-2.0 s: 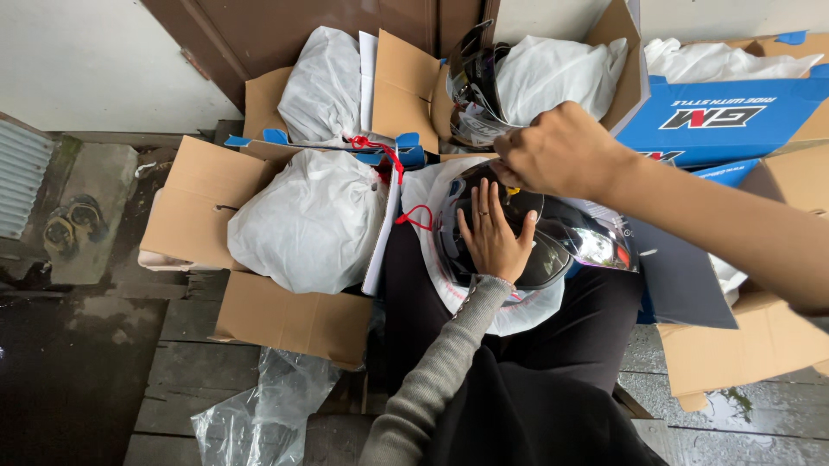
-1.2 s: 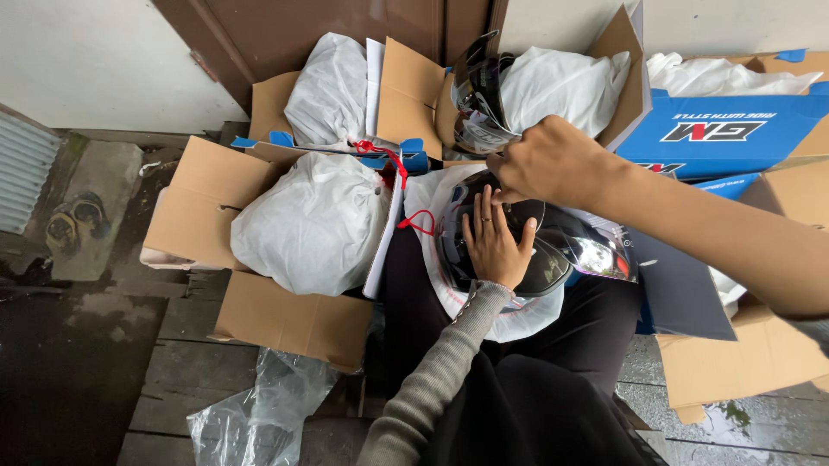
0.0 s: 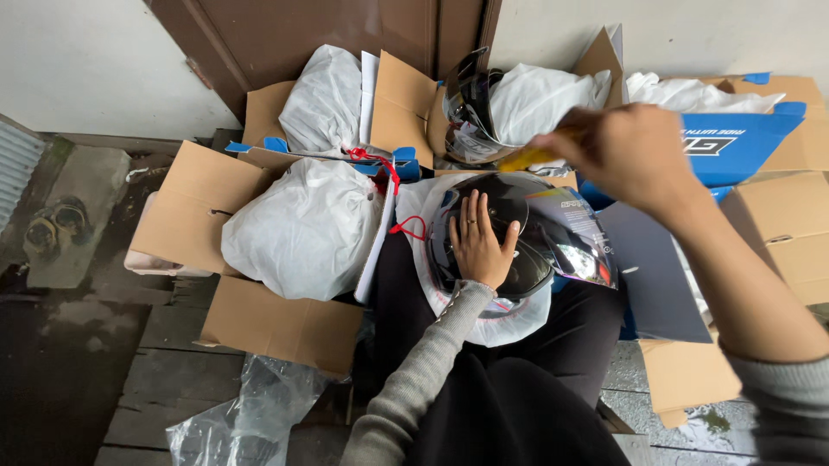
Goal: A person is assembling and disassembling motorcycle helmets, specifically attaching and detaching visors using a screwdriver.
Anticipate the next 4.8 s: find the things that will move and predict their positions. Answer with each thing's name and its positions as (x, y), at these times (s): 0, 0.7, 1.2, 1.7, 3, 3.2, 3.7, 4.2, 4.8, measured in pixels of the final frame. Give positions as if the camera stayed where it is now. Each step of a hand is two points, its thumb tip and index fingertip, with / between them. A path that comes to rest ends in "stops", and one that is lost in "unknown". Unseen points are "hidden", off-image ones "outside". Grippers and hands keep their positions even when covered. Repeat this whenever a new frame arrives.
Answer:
black motorcycle helmet with visor: (516, 238) (509, 211) (506, 240) (507, 238) (511, 249) (507, 253) (501, 275) (504, 281) (498, 268)
yellow-handled screwdriver: (528, 157) (571, 237) (617, 242) (610, 270) (610, 243) (595, 238) (576, 233) (608, 206) (609, 227)
white cloth helmet bag with red drawstring: (434, 274) (469, 299) (457, 297) (441, 273) (465, 166) (470, 169) (470, 184) (481, 192) (486, 169)
left hand: (515, 229)/(484, 202) (478, 192)/(447, 180) (426, 202)/(438, 216) (454, 193)/(443, 217) (420, 199)/(423, 197) (419, 190)/(430, 185) (411, 197)/(423, 184) (435, 197)/(446, 203) (475, 170)/(478, 174)
right hand: (539, 150)/(568, 149) (530, 254)/(537, 235) (578, 247)/(581, 238) (583, 259)/(594, 269) (570, 274)/(568, 258) (561, 271)/(554, 255) (561, 265)/(549, 258) (582, 219)/(606, 204) (565, 242)/(580, 227)

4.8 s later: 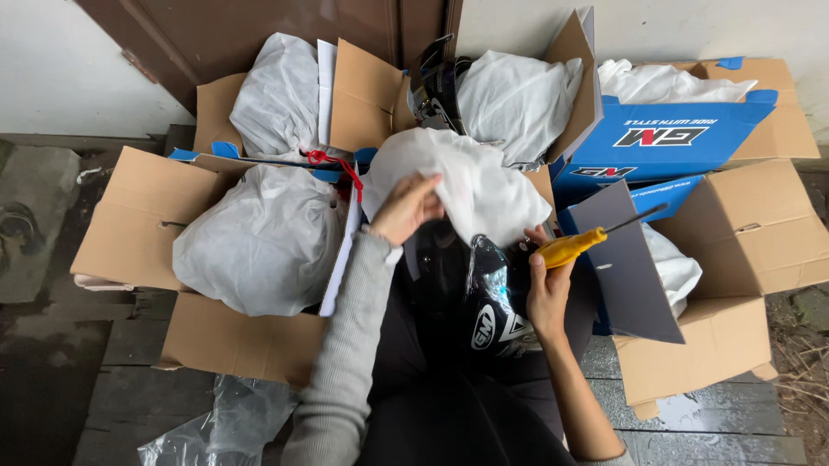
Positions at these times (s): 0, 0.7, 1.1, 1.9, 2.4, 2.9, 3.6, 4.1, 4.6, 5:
black motorcycle helmet with visor: (469, 287) (474, 268) (474, 266) (483, 270) (477, 272) (476, 273) (483, 274) (489, 268) stops
yellow-handled screwdriver: (583, 242) (532, 222) (540, 226) (544, 220) (497, 210) (481, 220) (476, 220) (489, 213) (488, 209) (477, 209)
white cloth helmet bag with red drawstring: (453, 181) (441, 161) (431, 167) (399, 194) stops
left hand: (442, 182)/(445, 185) (487, 242)/(498, 219) (420, 175)/(409, 197) (473, 292)/(479, 273) (445, 284)/(457, 277) (450, 277)/(462, 275) (460, 263)/(466, 259) (482, 253)/(471, 213) (482, 256)/(471, 223) (471, 257)/(467, 228)
right hand: (538, 258)/(553, 241) (516, 254)/(530, 234) (518, 258)/(531, 240) (558, 225)/(579, 190) (501, 211)/(506, 185) (475, 221)/(470, 215) (448, 212)/(442, 210) (488, 208)/(500, 196) (489, 195)/(512, 176) (465, 232)/(469, 210)

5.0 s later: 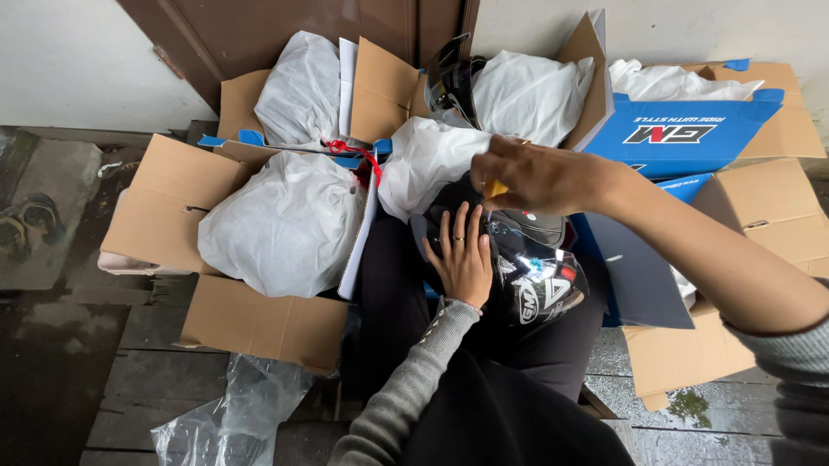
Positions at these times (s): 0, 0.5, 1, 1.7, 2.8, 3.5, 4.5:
yellow-handled screwdriver: (496, 189) (501, 203) (500, 205) (495, 207) (496, 208) (500, 191) (498, 191)
left hand: (486, 242)/(482, 214) (493, 239)/(494, 209) (496, 227)/(496, 220) (501, 224)/(492, 217) (504, 226)/(500, 215) (500, 224)/(494, 214) (497, 223)/(488, 218)
right hand: (484, 211)/(487, 191) (498, 236)/(496, 214) (491, 236)/(498, 199) (506, 203)/(512, 181) (506, 210)/(504, 185) (497, 218)/(500, 179) (492, 212)/(490, 173)

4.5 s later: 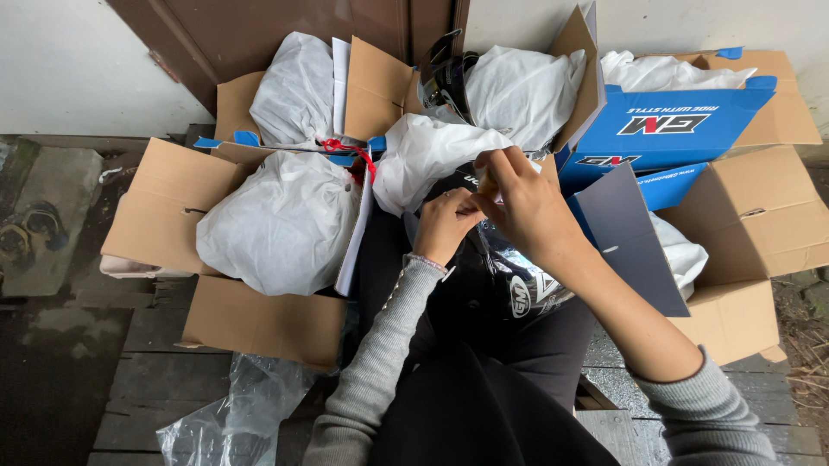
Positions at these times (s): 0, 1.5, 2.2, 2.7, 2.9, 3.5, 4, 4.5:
yellow-handled screwdriver: (488, 183) (499, 182) (536, 180) (553, 276) (555, 280) (564, 291) (574, 294) (554, 290)
left hand: (491, 216)/(482, 211) (491, 217)/(486, 210) (477, 228)/(480, 222) (481, 217)/(472, 212) (437, 207)/(446, 204) (491, 259)/(457, 200) (487, 243)/(455, 192) (491, 258)/(460, 201)
right hand: (483, 204)/(480, 165) (482, 199)/(509, 143) (534, 196)/(550, 158) (532, 293)/(535, 246) (532, 301)/(535, 252) (535, 311)/(547, 257) (541, 311)/(560, 257) (522, 312)/(536, 258)

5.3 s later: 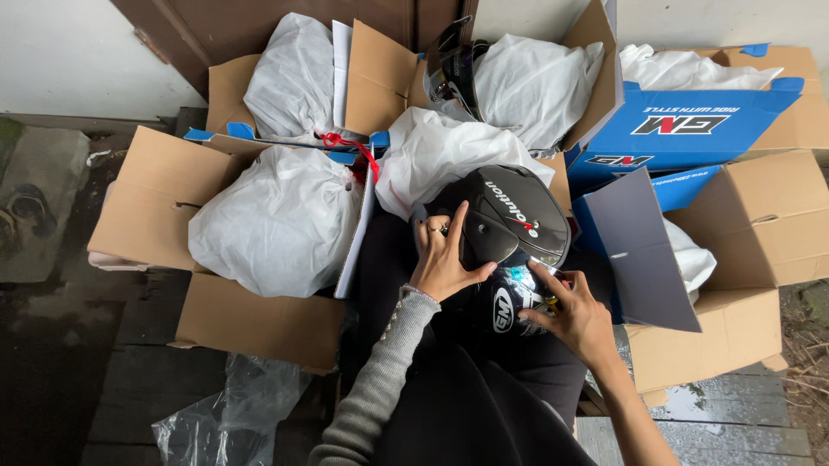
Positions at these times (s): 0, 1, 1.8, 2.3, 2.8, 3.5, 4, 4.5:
yellow-handled screwdriver: (551, 302) (531, 212) (497, 212) (544, 252) (536, 250) (516, 210) (564, 221) (541, 218)
left hand: (493, 277)/(465, 210) (494, 273)/(465, 210) (503, 263)/(483, 216) (507, 263)/(475, 211) (505, 265)/(476, 211) (510, 260)/(483, 211) (509, 260)/(487, 220) (509, 259)/(488, 221)
right hand: (520, 325)/(535, 269) (550, 206)/(544, 196) (485, 214)/(485, 209) (489, 241)/(492, 231) (481, 237)/(486, 231) (493, 226)/(498, 223) (630, 208)/(578, 217) (608, 204)/(561, 213)

